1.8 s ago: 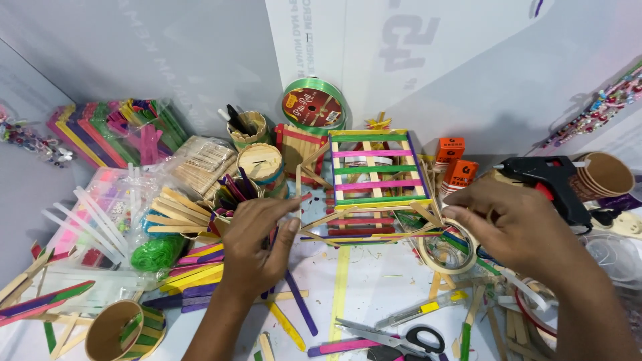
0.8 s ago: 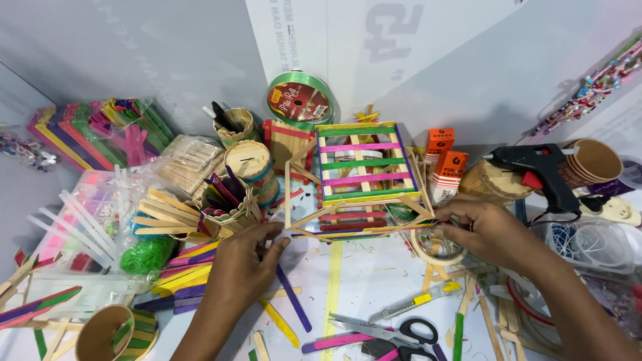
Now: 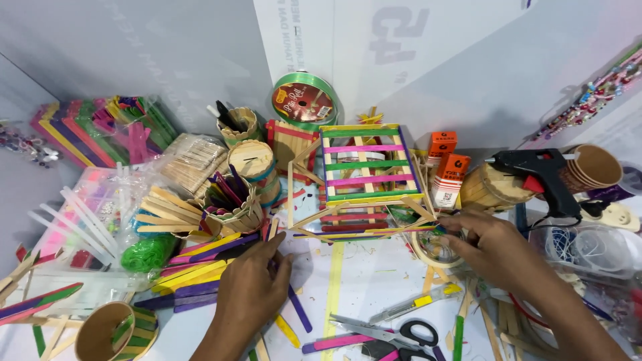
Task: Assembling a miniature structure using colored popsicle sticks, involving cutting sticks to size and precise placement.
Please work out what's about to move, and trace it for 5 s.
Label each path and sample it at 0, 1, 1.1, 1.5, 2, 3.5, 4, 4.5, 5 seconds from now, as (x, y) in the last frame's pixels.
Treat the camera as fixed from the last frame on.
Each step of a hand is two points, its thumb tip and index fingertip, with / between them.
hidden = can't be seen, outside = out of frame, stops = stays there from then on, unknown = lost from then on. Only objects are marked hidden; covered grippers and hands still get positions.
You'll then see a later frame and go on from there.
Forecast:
colorful popsicle stick structure: (365, 182) (365, 182) (365, 182) (365, 182) (365, 182) (365, 182) (365, 182) (382, 201) (381, 201)
left hand: (290, 259)/(282, 234) (287, 262)/(275, 231) (279, 259)/(275, 246) (289, 259)/(292, 255) (317, 263)/(310, 265) (302, 244)/(290, 222) (311, 217)/(311, 207) (312, 193)/(313, 170) (312, 194)/(312, 169)
right hand: (445, 241)/(437, 222) (450, 238)/(445, 219) (460, 231)/(457, 213) (486, 211)/(488, 211) (438, 268)/(426, 257) (431, 226)/(443, 210) (422, 203)/(420, 196) (444, 168)/(440, 157) (440, 170)/(439, 172)

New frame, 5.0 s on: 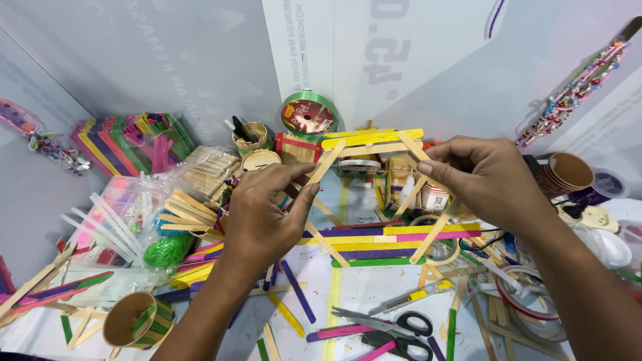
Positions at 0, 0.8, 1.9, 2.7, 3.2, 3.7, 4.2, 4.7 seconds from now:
colorful popsicle stick structure: (374, 196) (372, 195) (363, 200) stops
left hand: (316, 187)/(316, 166) (315, 188)/(314, 168) (317, 235)/(316, 223) (286, 245)/(281, 247) (287, 243)/(280, 251) (244, 256)/(235, 272) (197, 285)/(205, 274) (193, 280)/(205, 267)
right hand: (423, 168)/(422, 170) (419, 169)/(420, 173) (407, 232)/(407, 223) (459, 236)/(456, 230) (446, 276)/(443, 281) (390, 296)/(386, 287) (277, 344)/(255, 319) (305, 315)/(296, 312)

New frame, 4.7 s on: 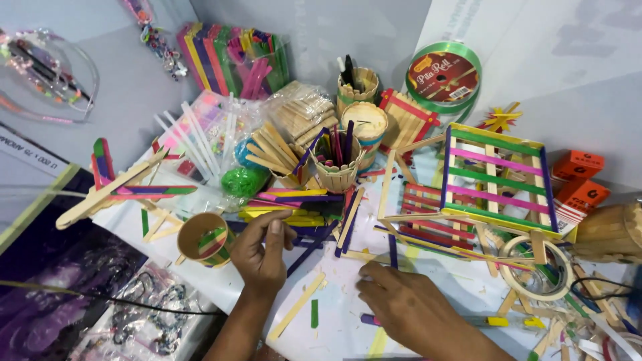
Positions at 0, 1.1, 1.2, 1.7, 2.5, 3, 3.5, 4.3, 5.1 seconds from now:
small green stick piece: (314, 313) (393, 260) (395, 262) (410, 260) (354, 313) stops
left hand: (276, 223)/(289, 213) (333, 215)/(344, 206) (342, 219)/(351, 211) (414, 259)/(409, 257) (379, 243)/(384, 234) (358, 229)/(359, 219) (359, 229)/(360, 221) (346, 218)/(347, 212) (341, 216)/(341, 208)
right hand: (369, 295)/(360, 288) (401, 274)/(393, 258) (402, 275)/(397, 268) (412, 273)/(414, 268) (458, 329)/(441, 318) (550, 320)/(539, 311) (589, 340)/(577, 340) (545, 304)/(540, 296) (542, 313)/(544, 302)

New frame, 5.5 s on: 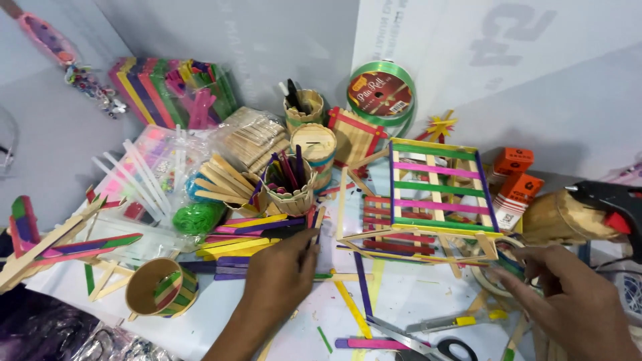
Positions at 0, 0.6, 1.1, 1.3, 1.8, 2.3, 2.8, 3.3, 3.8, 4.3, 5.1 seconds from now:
colorful popsicle stick structure: (429, 201) (432, 200) (440, 195) (439, 196) (436, 202) (433, 202) (433, 202) (433, 202) (433, 201) (375, 219) (367, 231)
left hand: (314, 250)/(317, 229) (311, 241)/(330, 211) (314, 237)/(334, 213) (314, 242)/(329, 226) (266, 232)/(272, 221) (330, 282)/(335, 272) (340, 298)/(355, 295) (358, 286)/(350, 279) (374, 242)/(368, 231) (313, 257)/(312, 251) (302, 271)/(300, 258)
right hand: (501, 280)/(520, 258) (481, 254)/(500, 265) (497, 237)/(507, 243) (495, 241)/(505, 243) (489, 259)/(499, 249) (517, 263)/(519, 258) (589, 253)/(589, 255) (498, 299)/(492, 289) (531, 271)/(540, 288) (488, 192)/(459, 195) (455, 190)/(441, 185)

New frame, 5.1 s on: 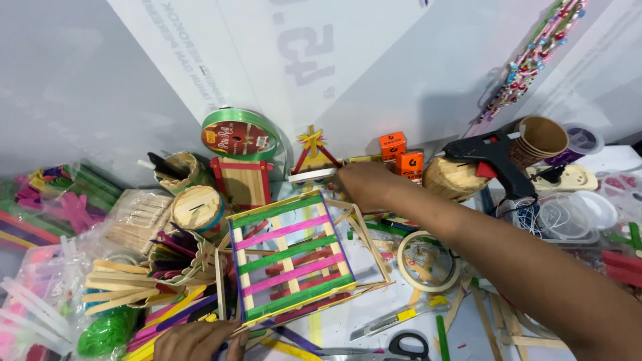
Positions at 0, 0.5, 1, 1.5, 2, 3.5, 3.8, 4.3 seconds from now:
colorful popsicle stick structure: (293, 266) (295, 262) (298, 252) (315, 236) (314, 227) stops
short yellow popsicle stick: hidden hidden (348, 179) (390, 162) (358, 243) (278, 283) (284, 285) (286, 288)
yellow and clear utility knife: (400, 318) (400, 318) (400, 318) (400, 318) (400, 318) (350, 328) (330, 330) (329, 320)
left hand: (242, 335)/(238, 322) (247, 337)/(243, 320) (249, 321)/(247, 315) (266, 301)/(261, 291) (259, 299)/(238, 272) (277, 295)/(290, 268) (282, 299)/(299, 275) (285, 298)/(299, 276)
right hand: (357, 192)/(346, 191) (362, 193)/(348, 203) (349, 163)/(347, 163) (412, 151)/(410, 142) (376, 226)/(368, 211) (357, 340)/(338, 310) (321, 349)/(311, 309) (318, 338)/(312, 302)

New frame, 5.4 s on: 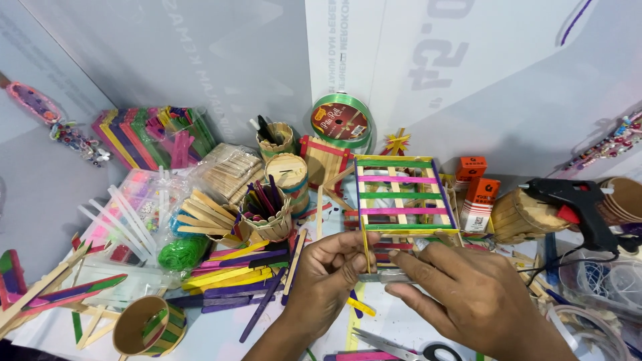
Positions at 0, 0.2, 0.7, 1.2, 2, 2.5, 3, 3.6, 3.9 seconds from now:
short yellow popsicle stick: (366, 248) (365, 248) (369, 252) (379, 248) (342, 229) (332, 215) (317, 210) (405, 180) (408, 161)
yellow and clear utility knife: (404, 279) (405, 278) (410, 282) (411, 281) (430, 314) (430, 317) (430, 317) (430, 317) hidden
black-handled scissors: (410, 353) (410, 353) (410, 353) (410, 353) (410, 353) (412, 350) (443, 338) (429, 238) (427, 233)
left hand: (367, 258)/(379, 237) (366, 258)/(377, 240) (373, 267)/(387, 245) (376, 275)/(395, 248) (350, 248)/(346, 250) (341, 233)/(336, 229) (327, 227)/(322, 224) (411, 204)/(401, 190) (413, 189)/(409, 174)
right hand: (392, 289)/(395, 261) (389, 289)/(395, 259) (396, 293)/(398, 262) (396, 292)/(401, 260) (436, 328)/(430, 318) outside (453, 342)/(435, 335) (424, 287)/(422, 236) (417, 270)/(418, 223)

